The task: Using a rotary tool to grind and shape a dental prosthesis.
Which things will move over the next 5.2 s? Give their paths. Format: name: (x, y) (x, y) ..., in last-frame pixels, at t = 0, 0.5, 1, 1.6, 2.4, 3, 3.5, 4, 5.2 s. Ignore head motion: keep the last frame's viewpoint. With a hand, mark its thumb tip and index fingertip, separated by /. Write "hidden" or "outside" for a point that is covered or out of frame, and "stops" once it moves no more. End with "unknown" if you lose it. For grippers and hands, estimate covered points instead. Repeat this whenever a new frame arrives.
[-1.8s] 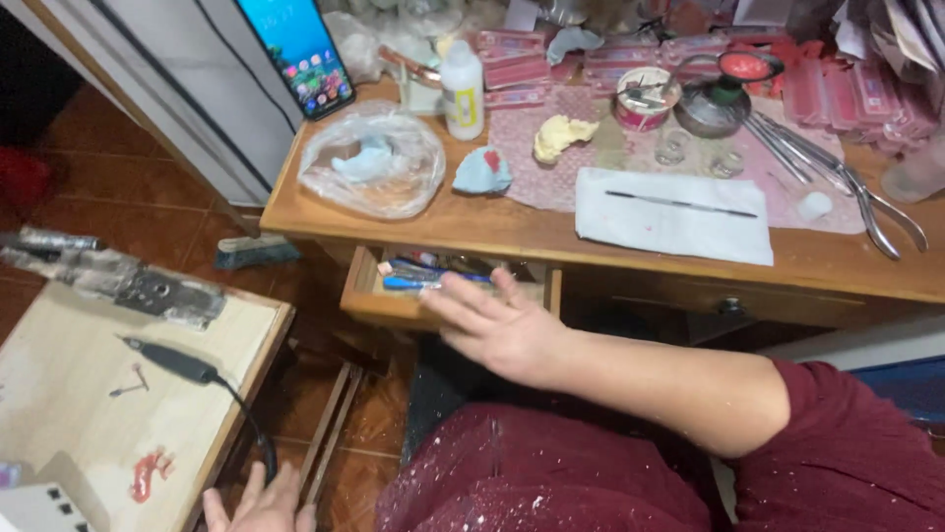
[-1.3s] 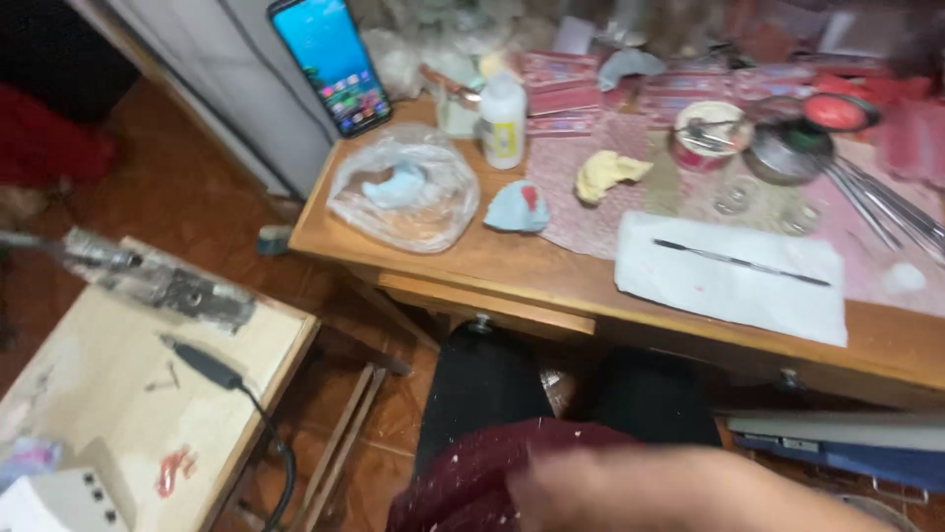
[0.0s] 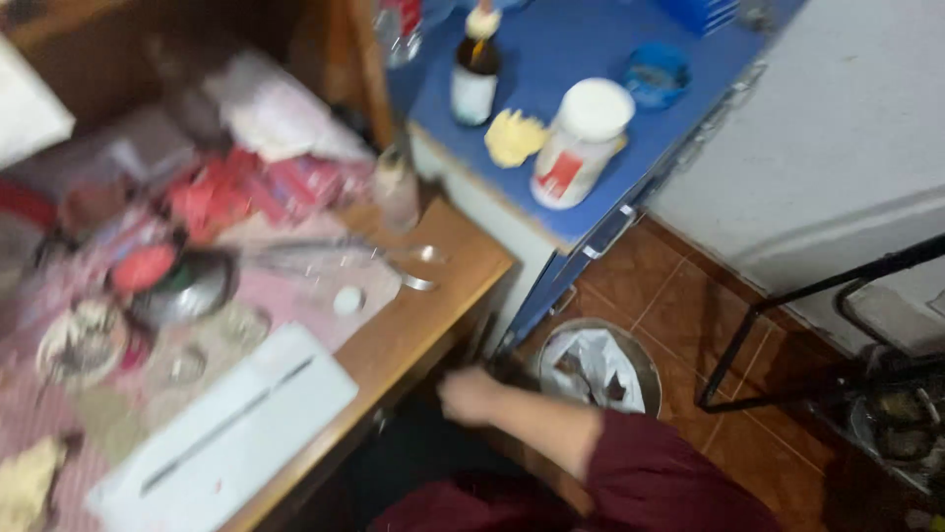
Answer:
yellow dental cast with writing on its base: (619, 143) (598, 148) (719, 142) outside outside outside hidden hidden outside
right hand: (454, 410)/(458, 400) (621, 147)/(648, 133) (688, 182)/(710, 160) outside outside unknown

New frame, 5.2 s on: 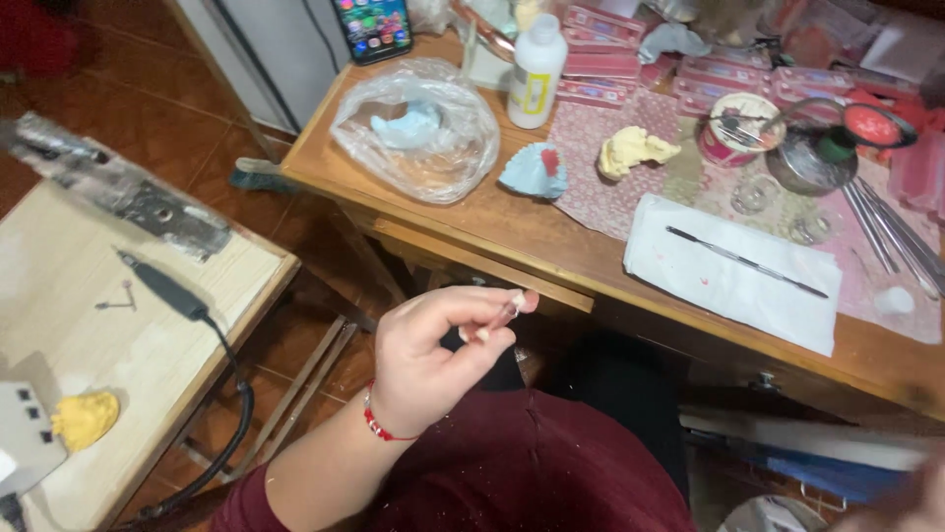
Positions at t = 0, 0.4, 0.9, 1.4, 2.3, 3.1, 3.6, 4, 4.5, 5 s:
yellow dental cast with writing on its base: (86, 418) (86, 418) (86, 418) (86, 418) (86, 418) (86, 418) (86, 418) (86, 418) (135, 408) (208, 391)
pink partial denture: (499, 315) (265, 378) (71, 474) (80, 480) (223, 410) (316, 337) outside (143, 446) (142, 435) (149, 457)
metal pliers: hidden (384, 400) (302, 446) (317, 445) (606, 329) outside hidden hidden hidden hidden
left hand: (505, 327)/(496, 316) (353, 361)/(346, 335) (258, 419)/(223, 423) (266, 428)/(225, 426) (245, 409)/(249, 387) (295, 353)/(294, 333) (286, 488)/(282, 487) (142, 429)/(128, 395) (156, 421)/(138, 407) (198, 395)/(221, 349)
right hand: (916, 381)/(894, 396) (453, 424)/(386, 409) (385, 450)/(319, 452) (377, 451)/(336, 469) (607, 397)/(582, 345) outside (311, 434)/(320, 452) (237, 386)/(242, 387) (250, 387)/(249, 378) (270, 402)/(264, 372)

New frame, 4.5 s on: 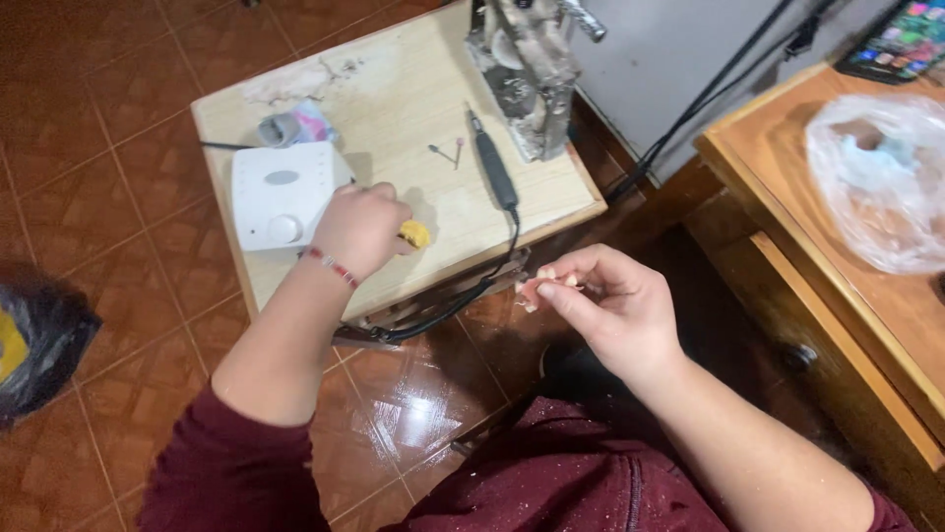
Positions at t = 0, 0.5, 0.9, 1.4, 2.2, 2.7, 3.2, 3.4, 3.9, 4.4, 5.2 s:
yellow dental cast with writing on its base: (412, 233) (551, 273) (598, 311) (594, 333) (631, 325) (639, 344) (641, 347) (642, 350) (636, 358) (637, 360) (643, 362)
pink partial denture: (543, 285) (595, 315) (624, 325) (592, 329) (605, 339) (606, 357) (619, 358) (619, 359) (610, 354) (623, 371) (639, 362)
left hand: (409, 252)/(403, 232) (527, 268)/(546, 239) (526, 287)/(595, 261) (544, 306)/(608, 280) (605, 349)/(606, 299) (601, 369)/(602, 318) (623, 366)/(611, 317) (621, 371)/(613, 322) (618, 368)/(609, 330) (629, 380)/(629, 326) (643, 382)/(643, 332)
right hand: (553, 287)/(556, 279) (601, 319)/(607, 289) (634, 322)/(641, 293) (605, 330)/(610, 290) (631, 349)/(644, 284) (637, 371)/(639, 316) (639, 373)/(651, 321) (640, 378)/(650, 327) (638, 382)/(648, 339) (629, 386)/(643, 326) (659, 380)/(657, 328)

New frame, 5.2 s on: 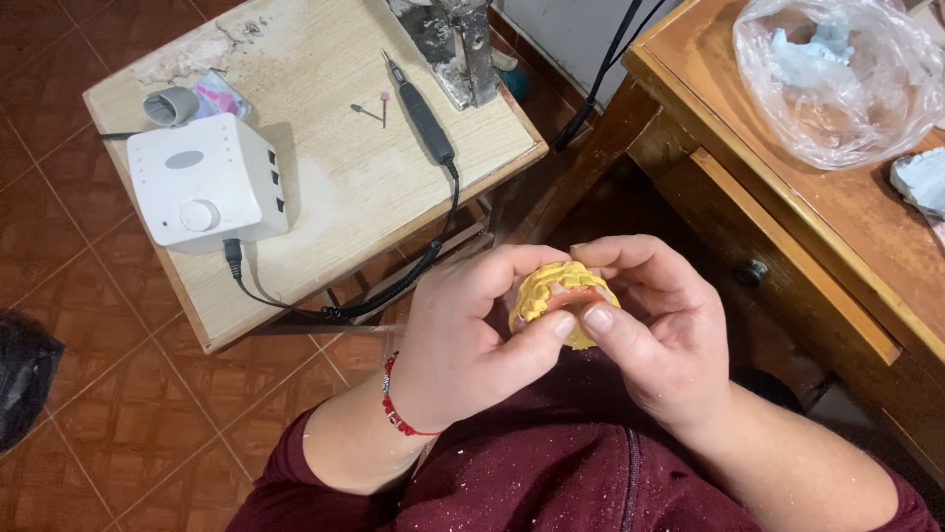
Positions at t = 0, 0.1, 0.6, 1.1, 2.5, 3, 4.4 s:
yellow dental cast with writing on its base: (561, 296) (560, 297) (565, 290) (573, 313) (582, 312) (563, 284) (576, 310)
pink partial denture: (569, 299) (567, 299) (568, 308) (577, 343) (550, 339) (563, 305) (567, 281)
left hand: (570, 318)/(564, 266) (567, 322)/(562, 267) (568, 326)/(551, 265) (562, 333)/(559, 275) (572, 359)/(558, 300) (566, 327)/(550, 246) (543, 318)/(530, 259)
right hand: (594, 314)/(589, 261) (595, 311)/(586, 261) (593, 317)/(594, 249) (585, 321)/(601, 270) (593, 326)/(599, 275) (598, 323)/(604, 267) (643, 258)/(566, 253)

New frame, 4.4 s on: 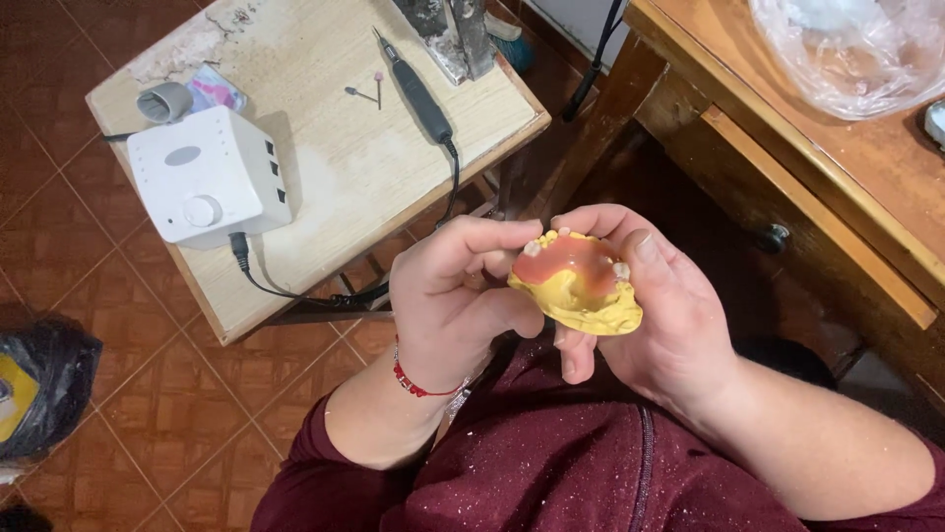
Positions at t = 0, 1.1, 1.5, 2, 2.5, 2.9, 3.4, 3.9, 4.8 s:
yellow dental cast with writing on its base: (579, 288) (539, 286) (558, 276) (574, 280) (568, 280) (572, 286) (567, 287) (577, 285) (591, 276)
pink partial denture: (569, 259) (548, 291) (560, 294) (577, 306) (572, 316) (568, 325) (563, 335) (566, 316) (569, 299)
left hand: (544, 298)/(528, 237) (555, 293)/(530, 241) (559, 294)/(515, 253) (559, 302)/(519, 268) (548, 314)/(531, 305) (564, 316)/(540, 320) (558, 310)/(519, 289) (558, 304)/(518, 261) (557, 348)/(520, 269)
right hand: (648, 229)/(567, 228) (585, 305)/(573, 233) (578, 321)/(586, 229) (586, 310)/(600, 250) (594, 311)/(600, 264) (597, 311)/(613, 280) (590, 318)/(632, 286) (605, 320)/(657, 284) (618, 307)/(666, 250)

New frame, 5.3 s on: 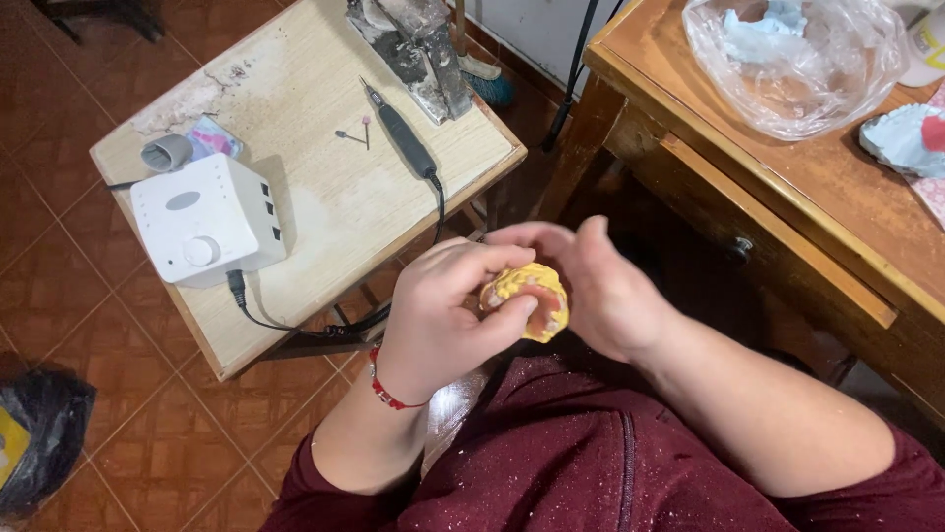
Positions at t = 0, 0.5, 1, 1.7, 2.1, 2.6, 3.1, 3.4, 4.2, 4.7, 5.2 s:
yellow dental cast with writing on its base: (527, 299) (521, 267) (506, 264) (494, 266) (488, 252) (355, 223) (334, 208) stops
pink partial denture: (537, 304) (533, 265) (514, 264) (501, 268) (461, 268) (277, 252) (313, 249) (310, 237) (308, 222) stops
dark gray rotary handpiece: (403, 137) (403, 137) (403, 137) (403, 137) (403, 137) (403, 137) (385, 132) (397, 122) (422, 298) (458, 219) (484, 207)
thin metal bur bit: (362, 80) (362, 80) (362, 80) (362, 80) (362, 80) (362, 80) (356, 91) (355, 53) (381, 110) (401, 151) hidden
left hand: (529, 300)/(523, 256) (547, 311)/(514, 216) (521, 300)/(510, 227) (513, 303)/(500, 233) (485, 306)/(463, 221) (291, 256)/(285, 256) (318, 255)/(314, 255) (317, 241)/(311, 237) (332, 296)/(388, 290) (387, 158)/(405, 154) (410, 155)/(406, 156)
right hand: (603, 222)/(508, 231) (571, 205)/(491, 252) (558, 212)/(483, 246) (541, 214)/(474, 247) (537, 194)/(464, 229) (356, 218)/(363, 201) (391, 167)/(406, 134) (408, 169)/(422, 145) (451, 359)/(452, 336) (458, 280)/(469, 266) (474, 258)/(490, 250)

